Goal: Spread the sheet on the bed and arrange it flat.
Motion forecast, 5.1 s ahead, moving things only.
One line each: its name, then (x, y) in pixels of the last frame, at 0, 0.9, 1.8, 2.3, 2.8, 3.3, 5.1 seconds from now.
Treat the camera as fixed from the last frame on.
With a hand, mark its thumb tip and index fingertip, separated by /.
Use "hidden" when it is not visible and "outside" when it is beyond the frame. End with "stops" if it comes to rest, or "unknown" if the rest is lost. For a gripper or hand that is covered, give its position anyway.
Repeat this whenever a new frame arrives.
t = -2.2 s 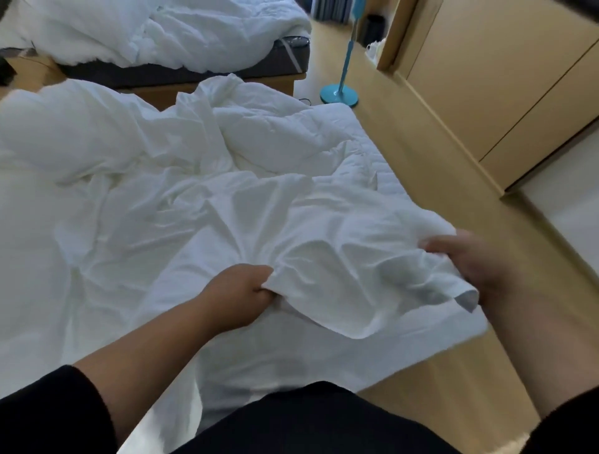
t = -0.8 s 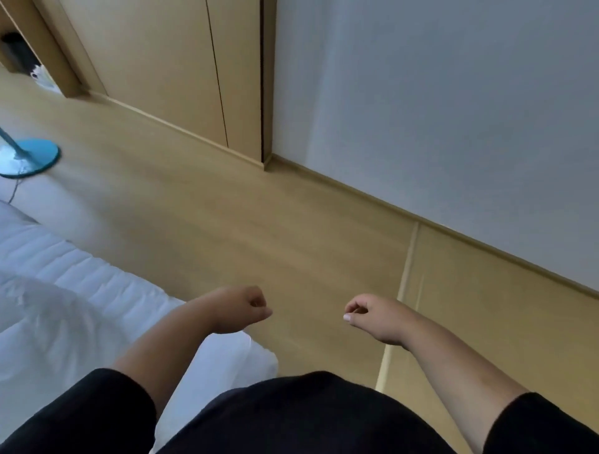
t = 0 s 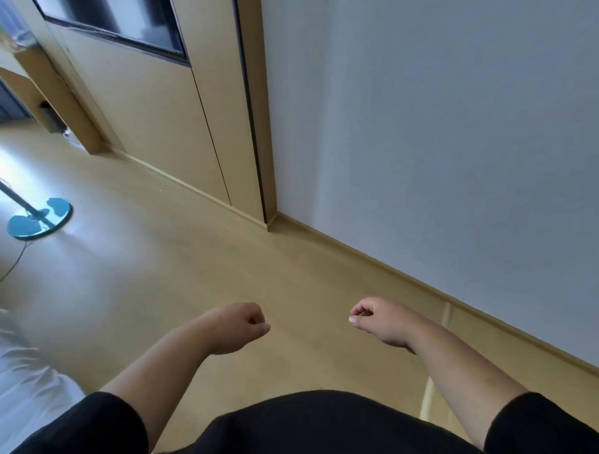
left hand: (269, 324)/(262, 326) (58, 243)/(54, 253) outside outside outside outside outside
right hand: (350, 316)/(351, 317) (147, 206)/(154, 208) outside outside outside outside outside

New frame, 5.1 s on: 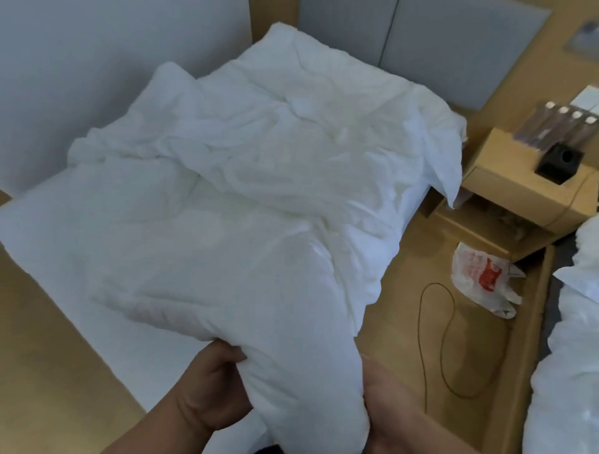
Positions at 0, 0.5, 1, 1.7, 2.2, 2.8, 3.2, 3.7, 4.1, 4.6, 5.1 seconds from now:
white duvet with cover sheet: (271, 211) hidden hidden (140, 147) (161, 166) (113, 128) (70, 111) (174, 119) (190, 123) (169, 126) (66, 102)

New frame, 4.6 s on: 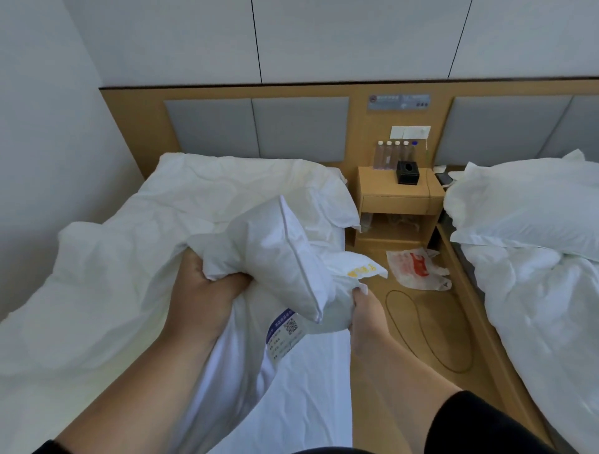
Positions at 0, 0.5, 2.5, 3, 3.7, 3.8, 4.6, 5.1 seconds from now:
white duvet with cover sheet: (178, 257) (129, 268) (169, 282) (171, 282) (171, 272) (171, 272) (141, 303) (158, 321)
left hand: (250, 271)/(253, 255) (225, 254)/(215, 228) (245, 257)/(246, 262) unknown
right hand: (352, 292)/(339, 292) (339, 282)/(348, 313) (307, 327)/(309, 314) (284, 297)/(326, 320) (336, 275)/(334, 245) (332, 280)/(321, 268) (282, 199)/(284, 210) (280, 217)/(286, 223)

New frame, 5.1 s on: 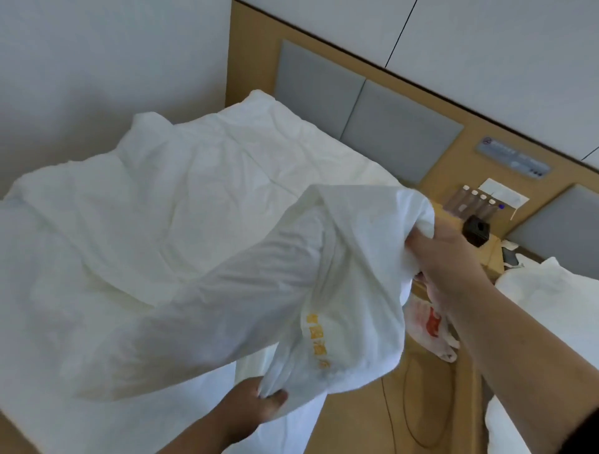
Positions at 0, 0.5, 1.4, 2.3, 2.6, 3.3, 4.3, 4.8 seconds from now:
white duvet with cover sheet: (215, 253) (233, 246) (231, 220) (219, 227) (212, 234) stops
left hand: (291, 389)/(285, 399) (94, 343)/(94, 339) (347, 338)/(355, 340) (351, 347)/(360, 318) (260, 363)/(267, 357) (306, 292)/(323, 300) (329, 311)/(364, 328) (298, 320)/(316, 330)
right hand: (400, 220)/(396, 228) (447, 300)/(426, 289) (401, 288)/(382, 316) (339, 316)/(323, 313) (386, 302)/(367, 309) (371, 306)/(361, 327) (426, 318)/(410, 314) (363, 325)/(335, 336)

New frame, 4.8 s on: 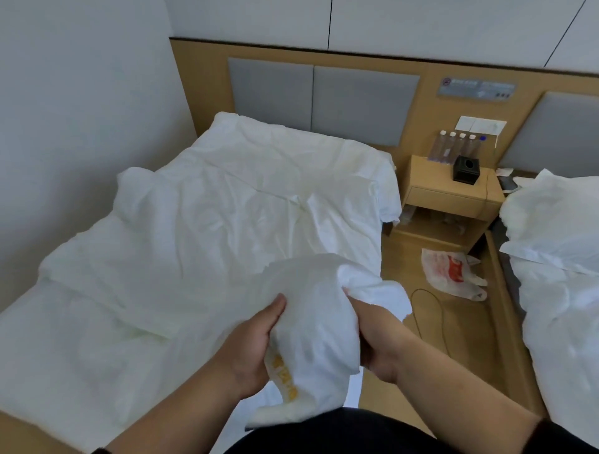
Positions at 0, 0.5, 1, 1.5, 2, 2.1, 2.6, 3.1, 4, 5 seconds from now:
white duvet with cover sheet: (220, 257) (219, 257) (225, 257) (221, 259) (228, 273) (226, 282) (250, 301) stops
left hand: (281, 292)/(304, 297) (272, 312)/(288, 308) (282, 319)/(311, 311) (278, 320)/(308, 324) outside outside outside outside outside (27, 261)/(30, 277)
right hand: (338, 280)/(323, 298) (377, 260)/(363, 276) (348, 239)/(347, 256) (331, 341)/(319, 352) outside outside outside outside outside (24, 272)/(20, 272)

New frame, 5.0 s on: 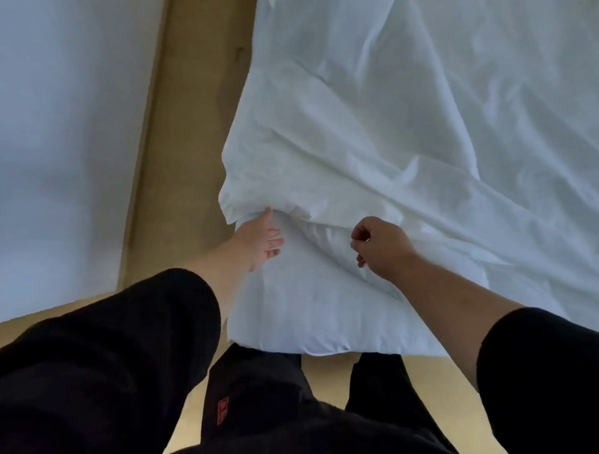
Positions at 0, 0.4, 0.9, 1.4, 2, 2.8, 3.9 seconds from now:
white duvet with cover sheet: (412, 136) (418, 163) (471, 121) (581, 79) outside outside outside
left hand: (275, 209)/(282, 229) (286, 160)/(285, 158) (391, 167)/(382, 132) outside outside outside outside
right hand: (359, 243)/(357, 244) (362, 269)/(363, 268) (554, 217)/(538, 199) outside outside outside outside

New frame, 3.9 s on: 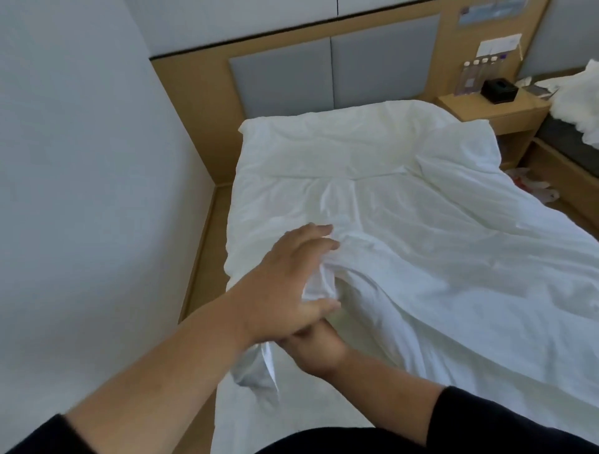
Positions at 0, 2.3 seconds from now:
white duvet with cover sheet: (393, 239) (295, 290)
left hand: (335, 303)/(337, 247) (150, 303)/(153, 277)
right hand: (275, 329)/(269, 323) (305, 397)/(311, 419)

